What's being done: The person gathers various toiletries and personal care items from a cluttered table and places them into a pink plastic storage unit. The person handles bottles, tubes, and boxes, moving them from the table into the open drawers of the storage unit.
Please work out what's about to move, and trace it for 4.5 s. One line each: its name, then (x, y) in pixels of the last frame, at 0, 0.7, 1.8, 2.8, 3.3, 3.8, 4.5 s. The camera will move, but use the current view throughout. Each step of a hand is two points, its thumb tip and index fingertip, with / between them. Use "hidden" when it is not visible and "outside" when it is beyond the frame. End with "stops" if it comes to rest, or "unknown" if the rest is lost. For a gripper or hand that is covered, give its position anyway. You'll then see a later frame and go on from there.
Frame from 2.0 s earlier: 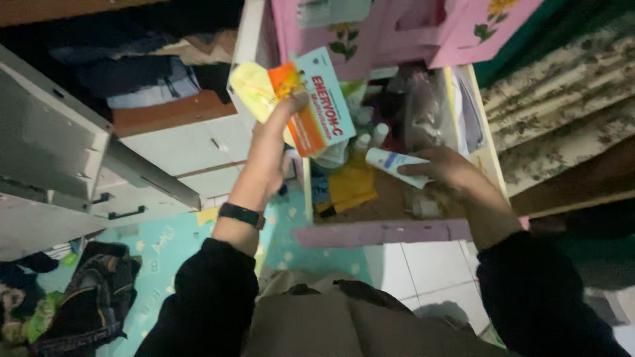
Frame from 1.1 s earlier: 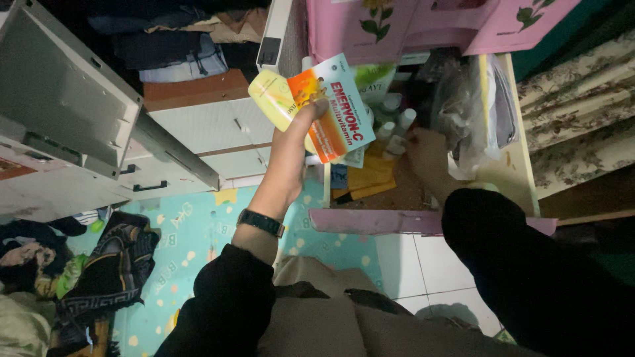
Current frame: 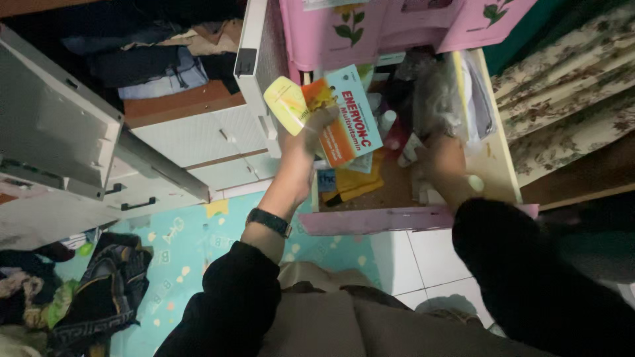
yellow cleanser bottle: (296, 113) (346, 133) (345, 129) (301, 65) (302, 85) (286, 67) (301, 71)
Enervon-C multivitamin packet: (342, 116) (393, 142) (462, 127) (351, 32) (359, 51) (355, 14) (363, 25)
white tube with blue label: (411, 150) hidden hidden (428, 143) stops
pink drawer with sunflower print: (412, 25) (412, 25) (412, 25) outside (445, 28) (468, 46) (468, 46)
green sachet with rose print: (361, 162) (385, 185) (390, 157) (372, 105) (383, 128) (384, 109) (390, 116)
left hand: (328, 115)/(329, 105) (383, 139)/(382, 130) (363, 120)/(368, 118) (327, 48)/(338, 35) (332, 67)/(346, 51) (323, 45)/(332, 35) (339, 44)/(343, 32)
right hand: (420, 150)/(428, 145) (415, 126)/(394, 137) (471, 127)/(454, 130) outside (459, 24)/(430, 28) (465, 61)/(462, 92) outside

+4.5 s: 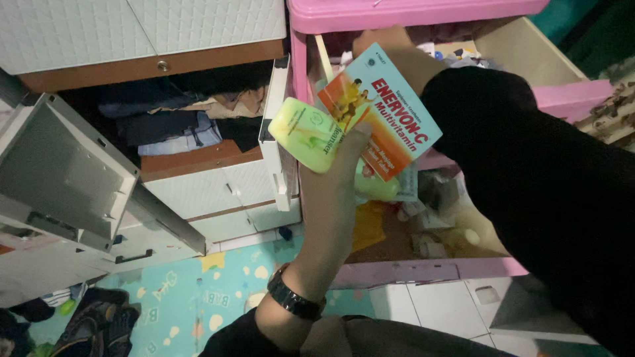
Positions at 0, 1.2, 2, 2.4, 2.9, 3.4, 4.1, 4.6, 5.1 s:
yellow cleanser bottle: (325, 147) (348, 172) (400, 189) (412, 207) (385, 205) (380, 208) (290, 205) (269, 191) (279, 201)
Enervon-C multivitamin packet: (380, 112) (391, 121) (460, 163) (474, 206) (493, 219) (489, 219) (394, 226) (350, 238) (412, 242)
Enervon-C multivitamin packet: hidden (423, 121) (463, 161) (478, 205) (496, 218) (491, 218) (395, 227) (351, 238) (415, 242)
teal spray bottle: hidden hidden hidden hidden hidden hidden (328, 187) (289, 169) (305, 177)
green sachet with rose print: (405, 185) hidden (459, 240) (447, 267) (420, 245) (418, 247) (333, 242) (318, 210) (329, 225)
left hand: (361, 129)/(361, 114) (368, 153)/(384, 149) (439, 188)/(435, 182) (442, 217)/(439, 212) (407, 206)/(416, 203) (405, 208)/(407, 205) (303, 207)/(318, 204) (280, 182)/(294, 174) (291, 195)/(307, 188)
right hand: (360, 70)/(367, 64) (404, 158)/(419, 136) (470, 155)/(457, 151) (487, 214)/(475, 199) (496, 222)/(508, 221) (498, 225)/(503, 214) (397, 227)/(397, 222) (350, 225)/(348, 225) (402, 225)/(392, 204)

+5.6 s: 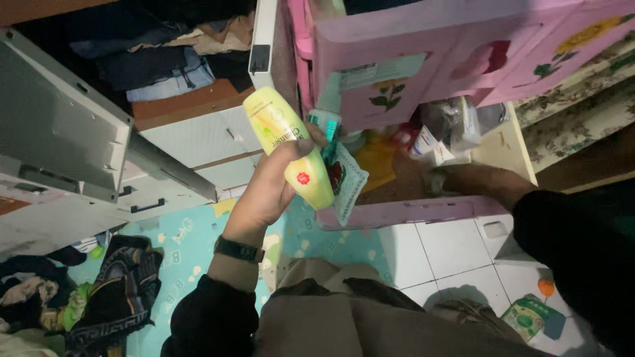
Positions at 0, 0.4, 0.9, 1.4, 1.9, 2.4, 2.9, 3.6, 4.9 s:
yellow cleanser bottle: (289, 148) (312, 154) (318, 147) (333, 142) (380, 89) (360, 74) (350, 36) (368, 24) outside
teal spray bottle: (324, 121) (350, 129) (353, 123) (376, 116) (410, 44) (397, 24) outside outside outside
green sachet with rose print: (342, 182) (363, 191) (371, 183) (391, 183) (450, 114) (453, 106) (454, 84) (476, 105) outside
green sachet with rose print: outside outside outside outside outside outside (517, 20) (495, 106) outside
left hand: (304, 145)/(321, 141) (328, 154)/(344, 149) (340, 148)/(354, 146) (357, 147)/(372, 140) (408, 76)/(422, 69) (399, 63)/(418, 62) (390, 29)/(417, 26) (402, 5)/(432, 11) outside
right hand: (445, 188)/(431, 179) (440, 186)/(435, 181) (432, 188)/(428, 182) (454, 167)/(448, 173) (486, 114)/(444, 97) outside unknown

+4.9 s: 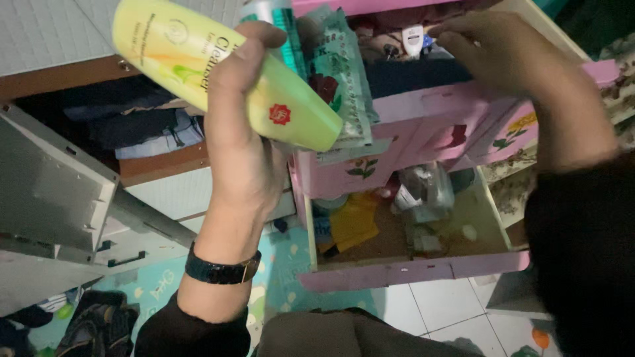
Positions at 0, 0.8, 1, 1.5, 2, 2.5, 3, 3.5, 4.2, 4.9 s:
yellow cleanser bottle: (228, 74) (229, 46) (240, 49) (226, 59) (277, 68) (266, 95) (301, 93) (265, 66) (223, 53) (246, 72)
teal spray bottle: (278, 35) (273, 11) (280, 13) (268, 25) outside (293, 19) hidden hidden hidden (311, 62)
green sachet with rose print: (332, 94) (324, 66) (330, 68) (321, 79) (353, 145) (343, 154) (367, 158) (347, 108) (311, 91) (341, 96)
green sachet with rose print: (342, 79) (325, 41) (335, 43) (331, 63) (382, 166) (363, 172) (385, 169) (354, 100) (321, 81) (354, 87)
white cotton pads: hidden hidden hidden (371, 7) (357, 40) (313, 79) (333, 87) (294, 47) (255, 40) (254, 52)
small clear bottle with green cap: hidden hidden hidden hidden hidden (388, 48) (367, 26) hidden hidden hidden
translucent plastic case: hidden hidden hidden hidden hidden hidden hidden hidden (519, 67) (435, 49)
left hand: (246, 56)/(278, 45) (240, 15)/(278, 5) (253, 18)/(288, 15) (232, 27)/(266, 18) (301, 26)/(324, 32) (304, 73)/(312, 45) (333, 78)/(358, 71) (300, 25)/(317, 16) (248, 25)/(268, 15) (238, 31)/(276, 17)
right hand: (443, 44)/(437, 34) (370, 76)/(364, 53) (340, 82)/(328, 54) (383, 24)/(379, 35) (391, 45)/(385, 83) (388, 46)/(361, 33) (361, 51)/(339, 19) (496, 61)/(483, 43) (525, 87)/(525, 71) (436, 44)/(427, 56)

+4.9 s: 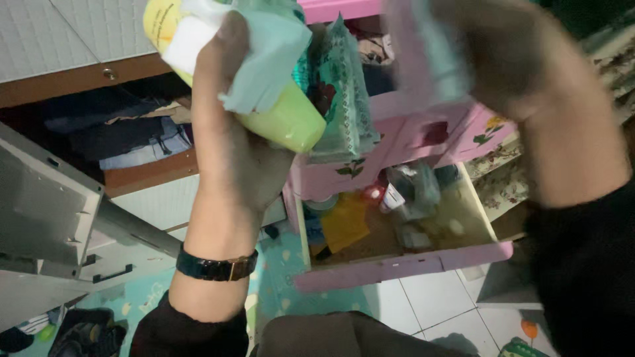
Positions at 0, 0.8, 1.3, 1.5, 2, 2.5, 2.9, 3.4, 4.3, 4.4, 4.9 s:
yellow cleanser bottle: (234, 75) (239, 56) (220, 58) (213, 61) (206, 62) (190, 79) (183, 78) (188, 79) (259, 164) (273, 199) (267, 276)
teal spray bottle: (302, 64) hidden hidden hidden hidden hidden hidden hidden (329, 123) (338, 157) (313, 241)
green sachet with rose print: (332, 99) (335, 83) (320, 87) (311, 89) (304, 88) (289, 102) (285, 104) (288, 104) (358, 205) (361, 230) (330, 295)
green sachet with rose print: (347, 91) (349, 81) (334, 81) (325, 83) (321, 83) (305, 98) (298, 97) (302, 98) (367, 205) (371, 230) (338, 293)
white cotton pads: (243, 55) (249, 42) (234, 46) (224, 49) (218, 52) (201, 66) (199, 66) (203, 64) (277, 189) (286, 224) (270, 291)
small clear bottle with green cap: hidden hidden hidden hidden hidden (238, 17) hidden hidden (301, 147) (312, 189) (290, 266)
translucent plastic case: (425, 50) (367, 79) (353, 79) (342, 83) (336, 88) (321, 99) (314, 102) (320, 104) (379, 186) (382, 221) (348, 287)
silver foil pill strips: hidden hidden hidden (505, 60) (434, 64) (404, 89) (390, 66) (381, 71) (489, 191) (457, 209) (382, 211)
small orange tube with teal cap: hidden hidden hidden hidden hidden hidden hidden hidden (428, 215) (424, 225) (352, 226)
left hand: (226, 33)/(265, 18) (244, 60)/(261, 14) (195, 54)/(249, 16) (193, 51)/(247, 18) (193, 42)/(253, 21) (175, 51)/(233, 35) (172, 59)/(228, 31) (175, 53)/(236, 33) (271, 179)/(285, 170) (281, 216)/(295, 200) (272, 286)/(298, 253)
right hand: (425, 45)/(416, 56) (446, 25)/(436, 28) (478, 96)/(478, 80) (496, 75)/(499, 51) (435, 69)/(440, 58) (419, 105)/(390, 84) (397, 86)/(391, 72) (385, 83)/(374, 71) (461, 197)/(466, 186) (448, 207)/(455, 198) (375, 211)/(381, 194)

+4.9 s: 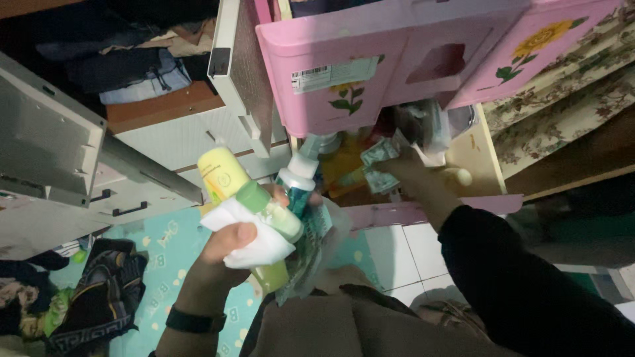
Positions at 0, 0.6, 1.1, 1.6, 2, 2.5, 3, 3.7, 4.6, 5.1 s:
yellow cleanser bottle: (244, 218) (217, 164) (214, 134) (201, 128) (179, 131) (184, 141) (204, 165) (254, 161) (260, 142) (250, 142)
pink drawer with sunflower print: (427, 60) (427, 60) (455, 72) (421, 24) (385, 40) (410, 51) stops
teal spray bottle: (297, 186) (274, 124) (272, 83) (258, 77) (241, 79) (239, 94) (250, 113) (286, 113) (280, 82) (293, 97)
green sachet with rose print: (310, 243) (296, 194) (307, 165) (293, 160) (274, 156) (275, 159) (291, 179) (329, 166) (339, 138) (328, 146)
green sachet with rose print: (319, 241) (307, 192) (318, 162) (304, 157) (285, 154) (286, 157) (302, 176) (339, 163) (348, 138) (339, 141)
white cotton pads: (246, 234) (217, 177) (219, 146) (210, 141) (188, 139) (196, 148) (215, 169) (256, 158) (264, 137) (239, 137)
small clear bottle with green cap: (270, 210) (236, 139) (239, 98) (229, 90) (206, 88) (207, 102) (227, 126) (267, 123) (266, 96) (243, 94)
translucent plastic case: (329, 236) (327, 188) (336, 164) (323, 159) (306, 157) (303, 161) (316, 177) (354, 163) (356, 144) (358, 148)
silver foil pill strips: (382, 165) (374, 188) (390, 211) stops
small orange tube with teal cap: (349, 179) hidden hidden (343, 220) stops
left hand: (246, 228)/(281, 199) (204, 167)/(245, 128) (202, 133)/(248, 93) (194, 125)/(239, 90) (177, 127)/(227, 87) (182, 143)/(224, 100) (202, 163)/(242, 114) (247, 149)/(274, 107) (256, 126)/(278, 83) (221, 121)/(257, 78)
right hand: (376, 166)/(385, 148) (369, 176)/(383, 164) (413, 101)/(465, 44) (410, 60)/outside (426, 35)/(421, 23) (419, 169)/(407, 168) (412, 192)/(414, 184) (357, 151)/(360, 99) (324, 182)/(348, 123) (378, 150)/(389, 96)

